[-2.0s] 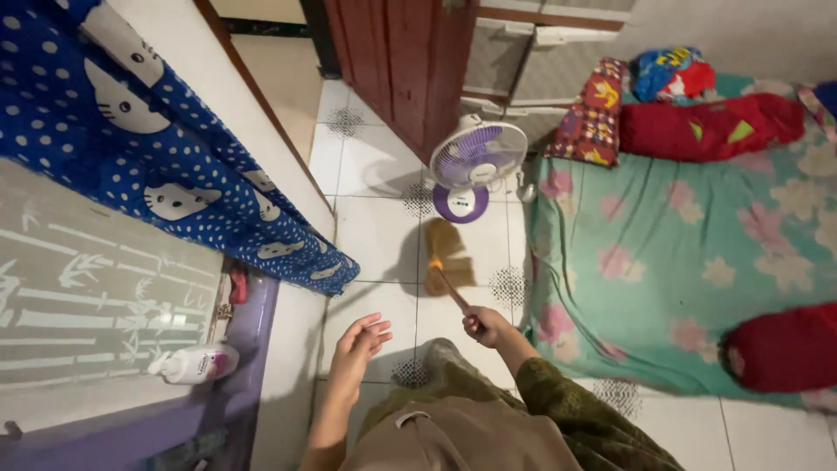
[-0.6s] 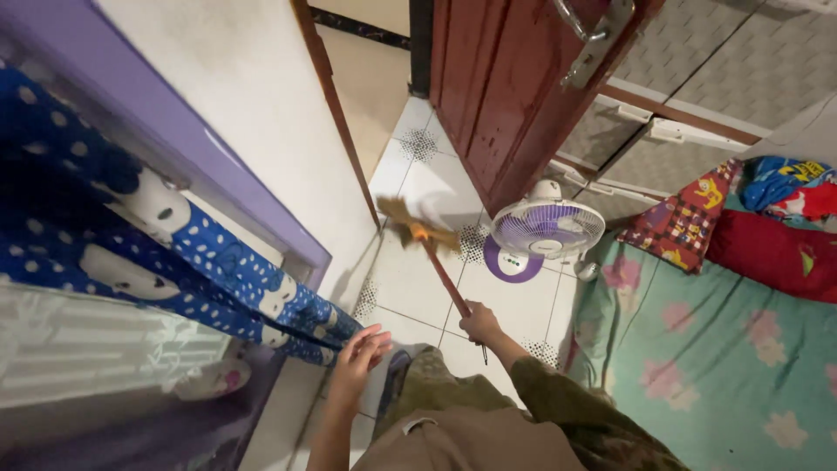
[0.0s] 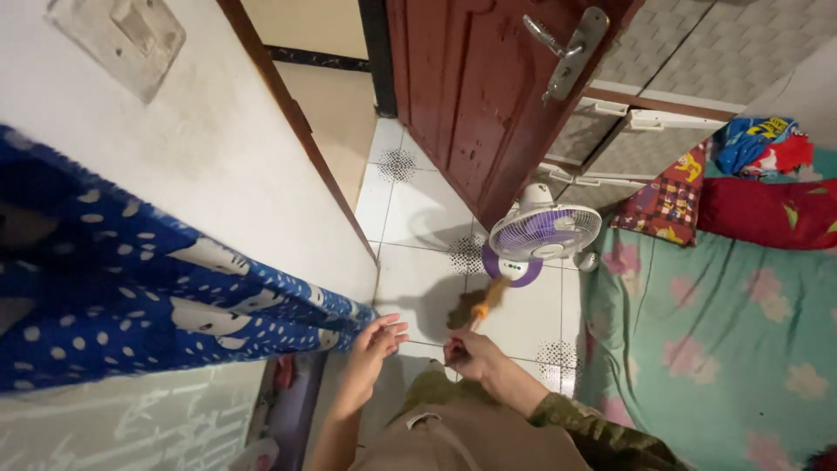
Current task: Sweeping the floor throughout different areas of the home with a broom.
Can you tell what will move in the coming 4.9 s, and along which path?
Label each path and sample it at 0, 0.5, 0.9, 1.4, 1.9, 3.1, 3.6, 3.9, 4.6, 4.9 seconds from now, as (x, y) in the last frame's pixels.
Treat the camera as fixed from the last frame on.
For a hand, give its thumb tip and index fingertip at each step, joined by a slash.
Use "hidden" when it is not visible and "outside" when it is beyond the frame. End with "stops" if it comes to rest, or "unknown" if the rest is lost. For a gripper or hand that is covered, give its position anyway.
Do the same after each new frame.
straw broom with red handle: (480, 311) (415, 210) (452, 171) (408, 117) (405, 121) (274, 59) (311, 110) (345, 105) (282, 88) (302, 112)
left hand: (390, 329)/(399, 318) (385, 290)/(392, 283) (387, 207)/(391, 203) (384, 185)/(392, 199) (376, 111)/(375, 111) (321, 79)/(321, 82) (313, 71)/(314, 73) (318, 65)/(318, 68) (322, 59)/(322, 60) (307, 60)/(307, 62)
right hand: (452, 330)/(456, 335) (443, 262)/(448, 267) (435, 229)/(440, 230) (469, 152)/(464, 155) (424, 152)/(428, 155) (346, 75)/(349, 76) (347, 26)/(353, 28) (359, 60)/(363, 64) (349, 60)/(349, 66) (345, 70)/(345, 75)

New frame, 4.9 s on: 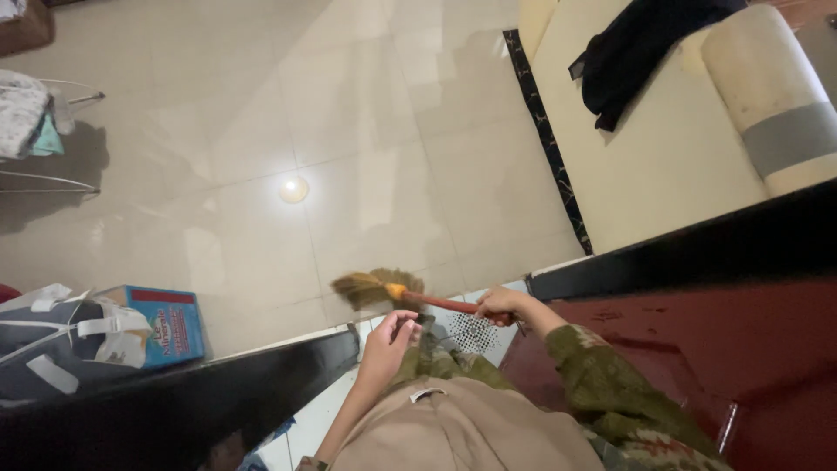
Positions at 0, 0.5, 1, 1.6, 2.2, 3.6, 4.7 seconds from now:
straw broom with red handle: (398, 293) (409, 202) (316, 246) (367, 146) (269, 160) (187, 112) (126, 11)
left hand: (411, 325)/(416, 318) (359, 279)/(364, 275) (342, 259)/(348, 257) (331, 194)/(335, 192) (308, 163)/(311, 161) (186, 125)/(193, 126) (125, 11)/(133, 12)
right hand: (475, 317)/(472, 316) (443, 266)/(450, 266) (395, 267)/(399, 268) (405, 176)/(410, 176) (349, 182)/(352, 185) (246, 123)/(249, 126) (186, 33)/(189, 36)

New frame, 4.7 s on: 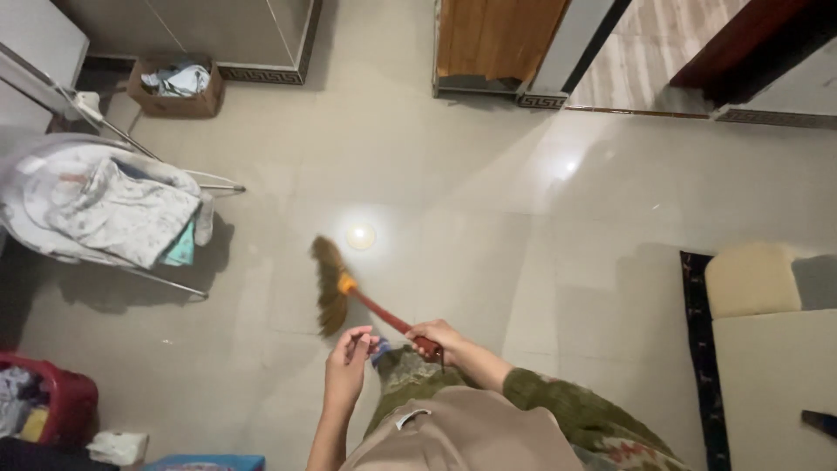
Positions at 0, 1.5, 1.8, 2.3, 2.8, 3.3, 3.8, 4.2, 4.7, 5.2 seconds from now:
straw broom with red handle: (349, 285) (388, 184) (496, 164) (506, 111) (512, 182) (580, 176) (594, 355) (506, 329) (611, 245) (644, 459)
left hand: (364, 338)/(369, 330) (352, 195)/(358, 194) (381, 159)/(387, 158) (449, 124)/(454, 127) (475, 110)/(480, 115) (508, 132)/(511, 139) (515, 169)/(517, 177) (513, 164)/(513, 172) (538, 171)/(539, 180) (591, 249)/(590, 256)
right hand: (408, 333)/(409, 334) (411, 227)/(414, 229) (488, 207)/(490, 210) (506, 178)/(503, 177) (502, 221)/(500, 225) (501, 246)/(530, 252) (481, 318)/(486, 336) (462, 306)/(461, 306) (510, 264)/(521, 270) (523, 405)/(527, 421)

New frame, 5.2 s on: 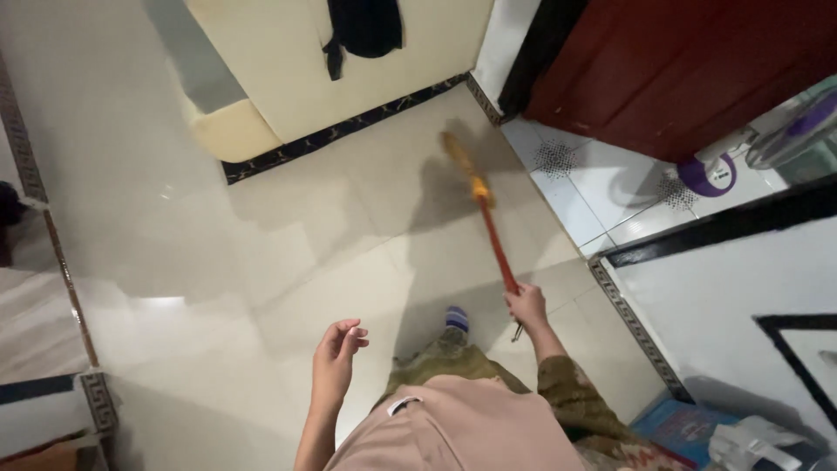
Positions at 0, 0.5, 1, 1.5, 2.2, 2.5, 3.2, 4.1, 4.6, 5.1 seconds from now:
straw broom with red handle: (481, 192) (441, 234) (436, 153) (500, 127) (434, 51) (460, 57) (359, 75) (323, 136) (308, 103) (305, 159)
left hand: (354, 331)/(359, 324) (395, 271)/(397, 267) (417, 227)/(420, 224) (383, 159)/(387, 159) (339, 133)/(343, 135) (350, 130)/(351, 132) (389, 139)/(387, 138) (310, 164)/(309, 163) (302, 161)/(300, 160) (280, 186)/(280, 185)
right hand: (503, 295)/(509, 284) (478, 282)/(480, 285) (519, 231)/(517, 216) (498, 185)/(500, 189) (502, 97)/(505, 89) (470, 99)/(478, 100) (441, 68)/(447, 72) (372, 137)/(377, 139) (394, 116)/(391, 107) (335, 160)/(340, 155)

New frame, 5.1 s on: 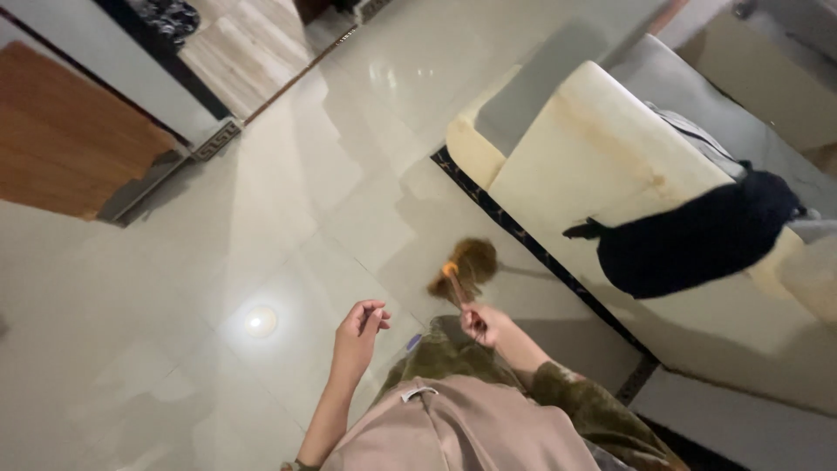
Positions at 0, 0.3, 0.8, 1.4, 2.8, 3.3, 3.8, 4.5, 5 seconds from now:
straw broom with red handle: (451, 272) (421, 191) (373, 217) (402, 208) (314, 161) (194, 172) (195, 163) (272, 27) outside
left hand: (378, 310)/(382, 304) (348, 312)/(353, 304) (383, 283)/(383, 275) (390, 300)/(389, 293) (237, 298)/(241, 291) (219, 255)/(224, 249) (178, 209)/(183, 206) (160, 84)/(166, 82) outside
right hand: (463, 304)/(469, 309) (447, 246)/(452, 252) (477, 258)/(475, 257) (469, 220)/(470, 220) (356, 199)/(358, 198) (286, 205)/(282, 204) (251, 173)/(255, 173) (265, 56)/(269, 57) outside

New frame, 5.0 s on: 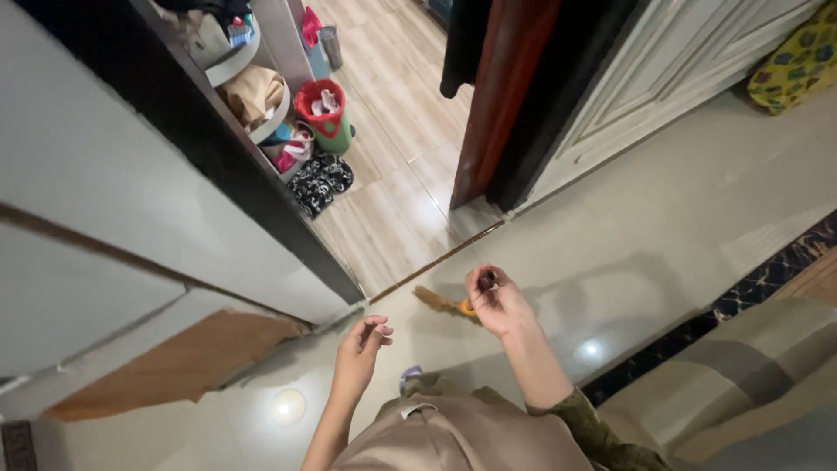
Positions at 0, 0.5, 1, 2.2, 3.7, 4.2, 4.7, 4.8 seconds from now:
straw broom with red handle: (467, 307) (429, 182) (414, 75) outside outside outside outside outside
left hand: (380, 327)/(384, 321) (367, 232)/(372, 230) (379, 111)/(383, 110) outside outside outside outside outside
right hand: (488, 265)/(490, 272) (448, 172)/(446, 178) (427, 60)/(430, 69) outside outside outside outside outside

